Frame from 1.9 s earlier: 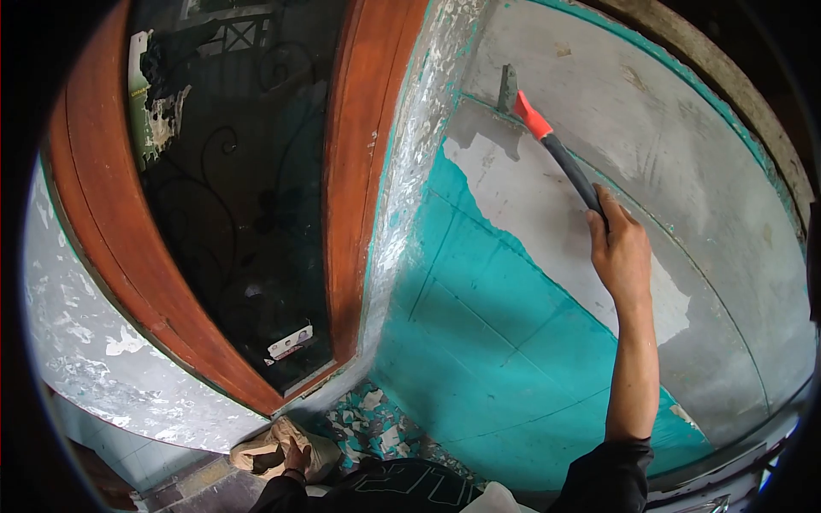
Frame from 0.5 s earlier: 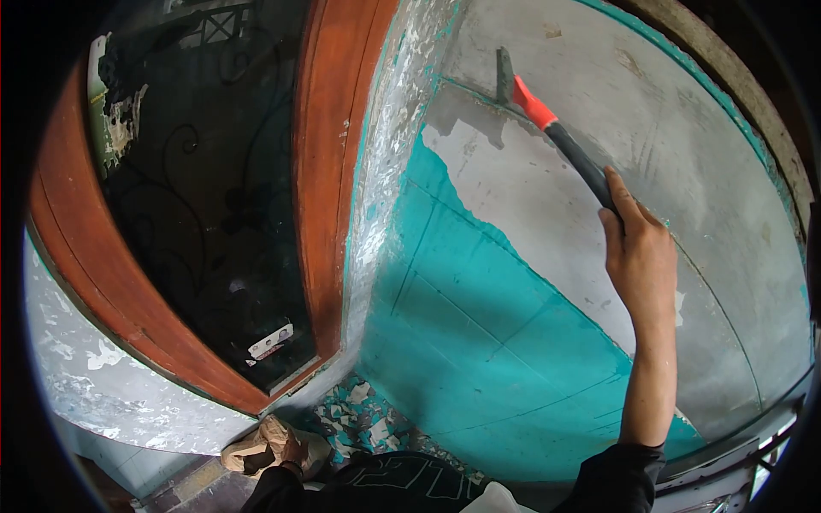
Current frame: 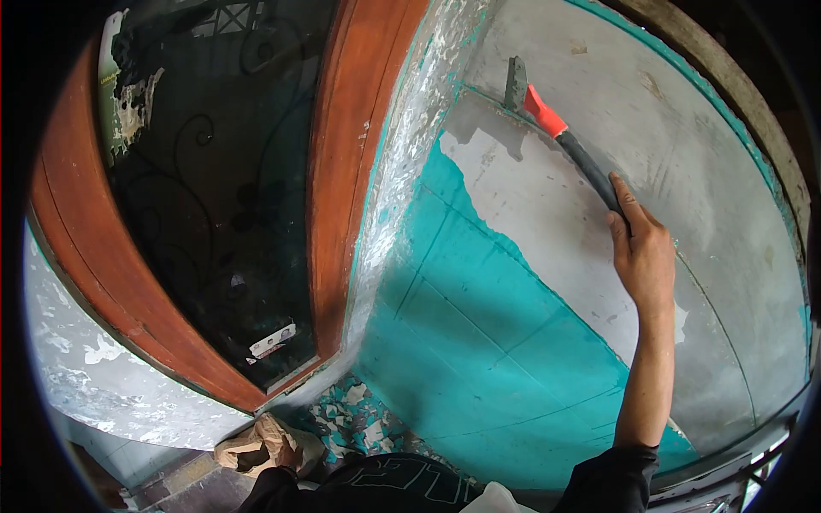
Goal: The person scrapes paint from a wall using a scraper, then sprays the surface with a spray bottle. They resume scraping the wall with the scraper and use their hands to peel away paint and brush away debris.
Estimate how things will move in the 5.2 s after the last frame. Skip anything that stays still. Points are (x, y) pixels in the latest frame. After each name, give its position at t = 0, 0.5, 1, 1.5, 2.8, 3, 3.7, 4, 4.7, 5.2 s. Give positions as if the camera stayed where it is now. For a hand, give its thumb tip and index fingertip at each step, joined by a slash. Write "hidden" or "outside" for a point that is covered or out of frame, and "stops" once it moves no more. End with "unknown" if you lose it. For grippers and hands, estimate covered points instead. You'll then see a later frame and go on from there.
long-handled scraper with red neck and yellow tip: (582, 159) (567, 145) (551, 132) (568, 136) (544, 140) (533, 143) (689, 304) (693, 300) (630, 217) (592, 315)
left hand: (301, 447)/(278, 432) (303, 446)/(281, 432) (301, 445)/(277, 432) (295, 459)/(271, 448) (298, 455)/(276, 443) (299, 455)/(276, 442) (381, 378)/(367, 350) (387, 420)/(371, 393) (350, 442)/(330, 422) (393, 419)/(384, 399)
right hand: (613, 215)/(615, 175) (601, 195)/(600, 158) (584, 185)/(584, 147) (607, 188)/(604, 149) (563, 189)/(570, 161) (552, 195)/(560, 167) (691, 351)/(709, 320) (695, 344)/(711, 314) (640, 270)/(649, 239) (601, 361)/(614, 331)

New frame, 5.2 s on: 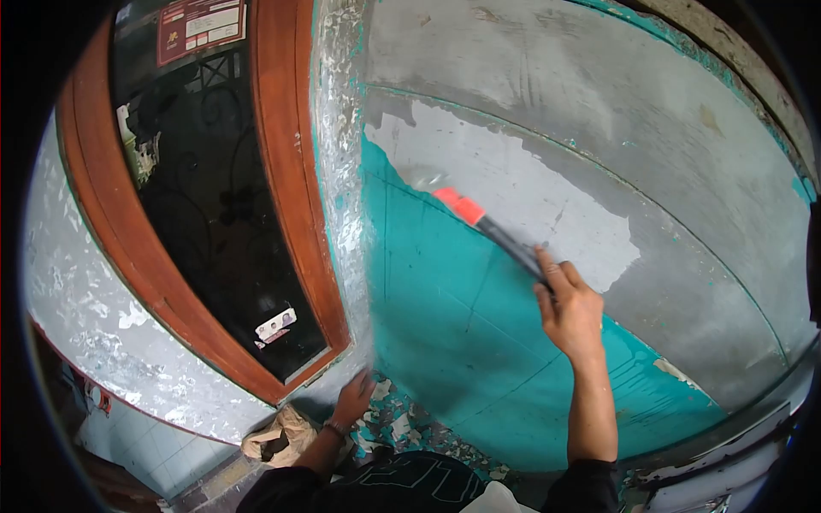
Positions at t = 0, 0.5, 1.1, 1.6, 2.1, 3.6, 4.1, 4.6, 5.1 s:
long-handled scraper with red neck and yellow tip: (503, 239) (577, 211) (572, 186) (569, 182) (569, 180) (487, 125) (515, 147) (513, 141) (492, 130)
left hand: (375, 383)/(367, 366) (581, 211)/(587, 212) (582, 191)/(574, 200) (580, 186)/(573, 196) (579, 189)/(575, 195) (504, 137)/(510, 134) (527, 156)/(531, 159) (522, 151)/(525, 156) (507, 139)/(513, 136)
right hand: (533, 287)/(534, 251) (598, 280)/(605, 242) (607, 279)/(618, 240) (599, 272)/(612, 236) (614, 272)/(624, 232) (557, 207)/(556, 164) (579, 233)/(584, 191) (573, 232)/(579, 190) (569, 208)/(564, 161)

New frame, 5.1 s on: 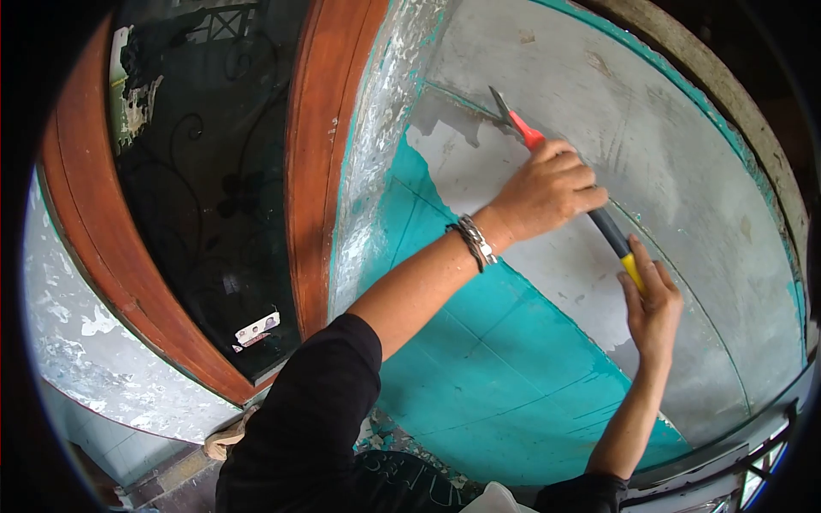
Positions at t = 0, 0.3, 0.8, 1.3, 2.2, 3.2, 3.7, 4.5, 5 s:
long-handled scraper with red neck and yellow tip: (573, 185) (673, 289) (630, 437) (630, 445) (686, 375) (602, 384) (699, 434) (667, 383) (679, 360)
left hand: (587, 199)/(594, 199) (627, 293)/(648, 277) (561, 340)/(597, 312) (629, 367)/(670, 342) (576, 324)/(589, 274) (430, 427)/(421, 396) (650, 334)/(669, 286) (652, 396)/(654, 377) (663, 367)/(656, 352)
right hand: (624, 279)/(635, 238) (688, 386)/(706, 355) (585, 489)/(587, 473) (586, 492)/(589, 471) (670, 445)/(675, 428) (623, 438)/(636, 421) (654, 483)/(658, 470) (659, 431)/(684, 416) (669, 364)/(687, 358)

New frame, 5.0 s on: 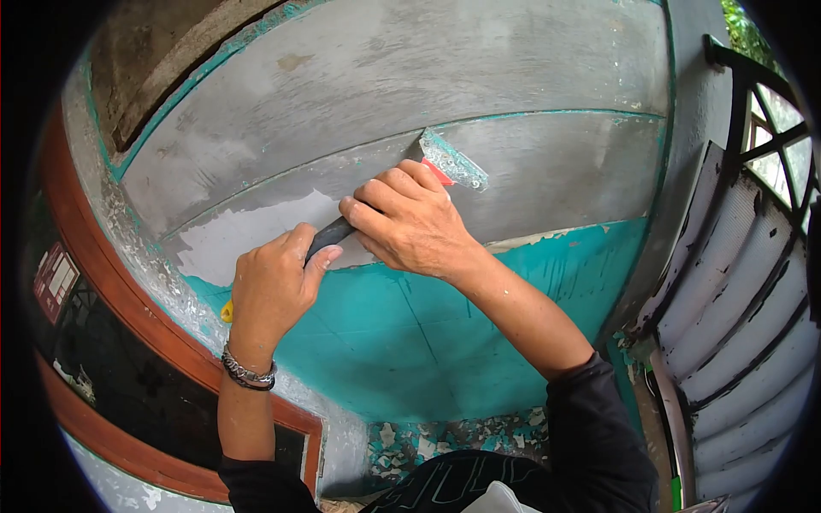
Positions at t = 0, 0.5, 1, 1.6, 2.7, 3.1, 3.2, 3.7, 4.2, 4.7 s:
long-handled scraper with red neck and yellow tip: (359, 215) (332, 206) (327, 206) (322, 210) (349, 199) (601, 96) (597, 99) (565, 93) (570, 89) (563, 86)
left hand: (332, 247)/(306, 248) (305, 234)/(274, 231) (299, 234)/(277, 227) (304, 235)/(281, 227) (328, 222)/(297, 197) (250, 236)/(199, 199) (251, 225)/(201, 184) (253, 246)/(196, 215) unknown
right hand: (363, 227)/(352, 208) (332, 219)/(324, 196) (333, 212)/(324, 192) (337, 210)/(325, 193) (378, 206)/(386, 186) (563, 87)/(559, 102) (582, 86)/(568, 105) (557, 72)/(548, 93) (563, 68)/(555, 86) (553, 64)/(546, 82)

